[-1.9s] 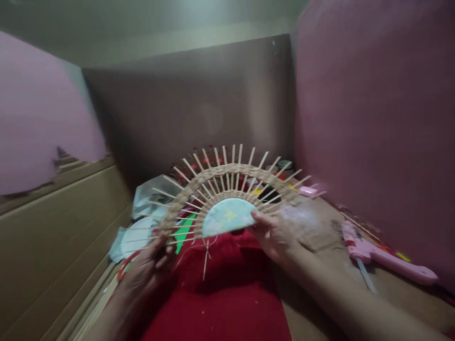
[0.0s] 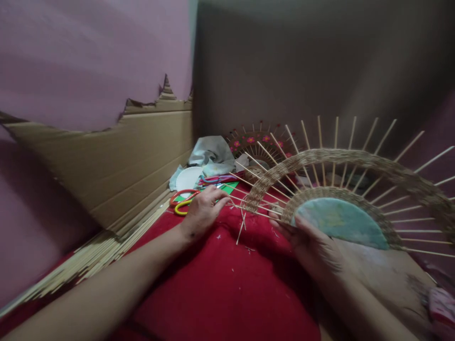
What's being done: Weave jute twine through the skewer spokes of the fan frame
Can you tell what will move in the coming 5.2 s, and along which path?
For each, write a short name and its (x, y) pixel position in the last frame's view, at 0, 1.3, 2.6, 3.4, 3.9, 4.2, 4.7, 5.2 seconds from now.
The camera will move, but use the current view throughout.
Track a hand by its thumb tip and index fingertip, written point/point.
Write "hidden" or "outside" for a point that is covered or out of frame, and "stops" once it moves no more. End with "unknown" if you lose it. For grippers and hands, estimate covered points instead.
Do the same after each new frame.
woven skewer fan frame with pale blue centre: (331, 191) (318, 196) (300, 209) (304, 208) (309, 209) stops
strand of jute twine: hidden hidden (245, 233) (236, 224) (244, 224) (247, 225) (246, 232) hidden
left hand: (230, 201)/(233, 202) (246, 216)/(246, 218) (248, 234)/(247, 235) (219, 214)/(214, 218) (240, 212)/(237, 215) (242, 214)/(239, 217) (244, 225)/(243, 227) (255, 224)/(252, 226)
right hand: (296, 215)/(296, 213) (298, 218)/(299, 217) (271, 240)/(274, 238) (274, 238)/(275, 238) (278, 248)/(277, 238) (279, 251)/(280, 243) (281, 254)/(271, 234) (279, 256)/(271, 233)

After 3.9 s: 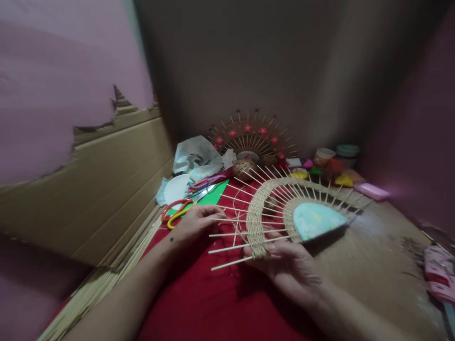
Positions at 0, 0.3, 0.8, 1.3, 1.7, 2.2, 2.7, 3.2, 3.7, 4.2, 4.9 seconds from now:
left hand: (229, 217)/(227, 221) (232, 218)/(230, 221) (233, 231)/(235, 233) (246, 226)/(244, 228) (247, 226)/(244, 227) (245, 227)/(244, 231) (237, 224)/(238, 225) (224, 231)/(222, 235) (218, 224)/(217, 227) (219, 213)/(216, 214) (228, 203)/(224, 207)
right hand: (268, 250)/(267, 239) (270, 253)/(269, 245) (272, 256)/(259, 238) (270, 259)/(259, 236) (268, 255)/(256, 232) (260, 252)/(253, 224) (261, 252)/(255, 225) (261, 251)/(255, 227) (262, 252)/(256, 228) (263, 252)/(257, 235) (266, 251)/(258, 226)

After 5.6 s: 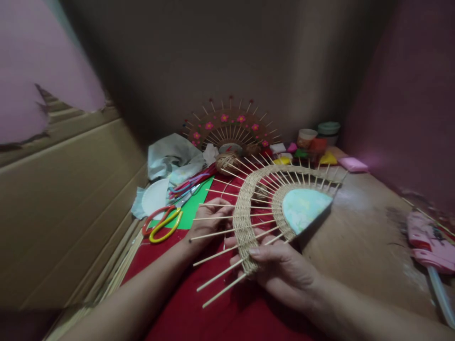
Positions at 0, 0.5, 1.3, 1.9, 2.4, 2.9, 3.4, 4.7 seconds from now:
woven skewer fan frame with pale blue centre: (282, 195) (276, 194) (277, 196) (274, 197) (278, 198) (280, 197) (281, 197) (272, 197)
strand of jute twine: hidden hidden hidden hidden (233, 220) (229, 217) (224, 216) hidden
left hand: (238, 206)/(233, 212) (233, 218)/(239, 211) (238, 220)/(237, 214) (238, 217)/(237, 215) (236, 217)/(236, 217) (220, 211)/(219, 214) (207, 198)/(206, 199) (230, 199)/(229, 202)
right hand: (252, 258)/(240, 228) (252, 257)/(240, 233) (251, 255)/(239, 223) (249, 249)/(241, 222) (251, 252)/(245, 226) (252, 252)/(246, 226) (253, 254)/(245, 227) (252, 272)/(243, 247)

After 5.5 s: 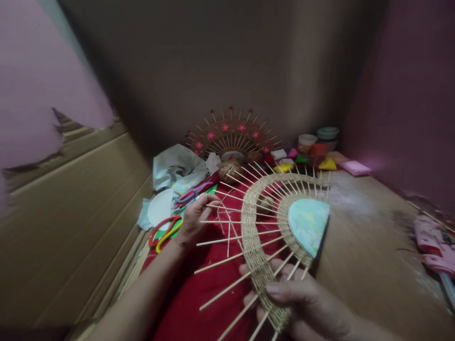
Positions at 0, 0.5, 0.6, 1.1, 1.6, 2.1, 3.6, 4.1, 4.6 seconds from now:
woven skewer fan frame with pale blue centre: (284, 210) (285, 209) (285, 209) (285, 208) (287, 208) (289, 207) (302, 196) (305, 194) (305, 193)
left hand: (218, 203)/(219, 206) (214, 202)/(212, 203) (212, 200)/(212, 193) (216, 192)/(219, 196) (223, 192)/(221, 196) (250, 194)/(250, 196) unknown
right hand: (272, 297)/(251, 267) (272, 297)/(252, 273) (272, 298)/(250, 274) (273, 295)/(248, 273) (277, 301)/(245, 277) (278, 300)/(246, 268) (293, 292)/(260, 259) (299, 293)/(259, 261) (296, 289)/(258, 256)

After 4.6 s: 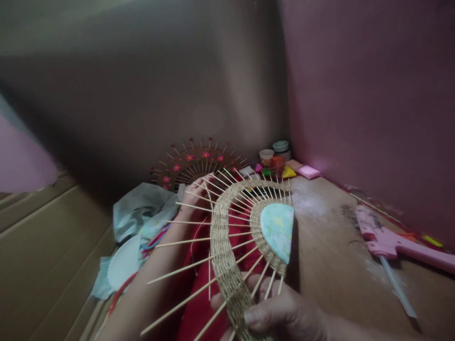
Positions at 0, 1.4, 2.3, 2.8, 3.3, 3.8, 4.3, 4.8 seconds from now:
woven skewer fan frame with pale blue centre: (257, 216) (250, 223) (248, 224) (245, 225) stops
strand of jute twine: hidden (211, 203) hidden hidden hidden (198, 217) (196, 217) (195, 219)
right hand: (255, 331)/(219, 301) outside/(216, 311) outside/(219, 318) outside/(217, 323) outside/(217, 326) stops

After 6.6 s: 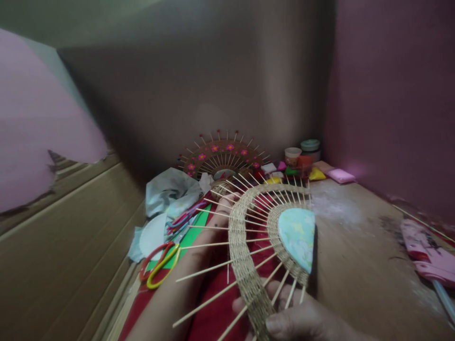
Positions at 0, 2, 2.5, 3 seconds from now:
woven skewer fan frame with pale blue centre: (274, 221) hidden (364, 228) (242, 255)

